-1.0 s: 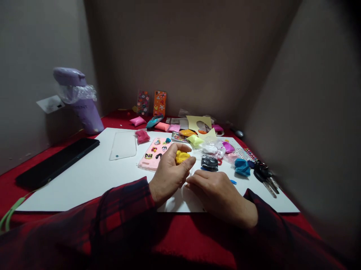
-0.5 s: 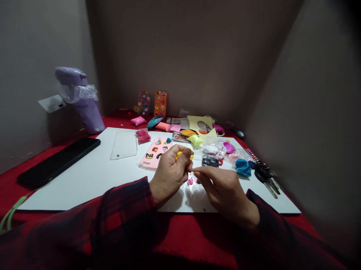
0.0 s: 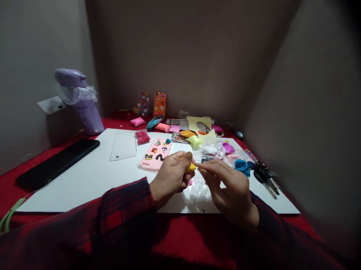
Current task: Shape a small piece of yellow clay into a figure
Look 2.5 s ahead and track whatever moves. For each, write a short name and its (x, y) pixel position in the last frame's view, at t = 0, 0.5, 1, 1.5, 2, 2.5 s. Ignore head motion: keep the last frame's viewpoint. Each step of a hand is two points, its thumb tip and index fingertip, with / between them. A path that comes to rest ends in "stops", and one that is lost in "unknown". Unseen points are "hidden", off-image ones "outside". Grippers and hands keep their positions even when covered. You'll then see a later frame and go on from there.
yellow clay: (191, 166) (193, 172) (198, 170) (202, 167) (198, 168) (198, 167)
left hand: (192, 149)/(194, 165) (189, 148)/(201, 148) (196, 158)/(206, 154) (201, 157)/(211, 175) (202, 156)/(202, 171) (192, 151)/(207, 171)
right hand: (203, 173)/(196, 167) (197, 178)/(191, 163) (198, 172)/(197, 176) (206, 165)/(201, 161) (204, 170)/(199, 155) (203, 166)/(199, 163)

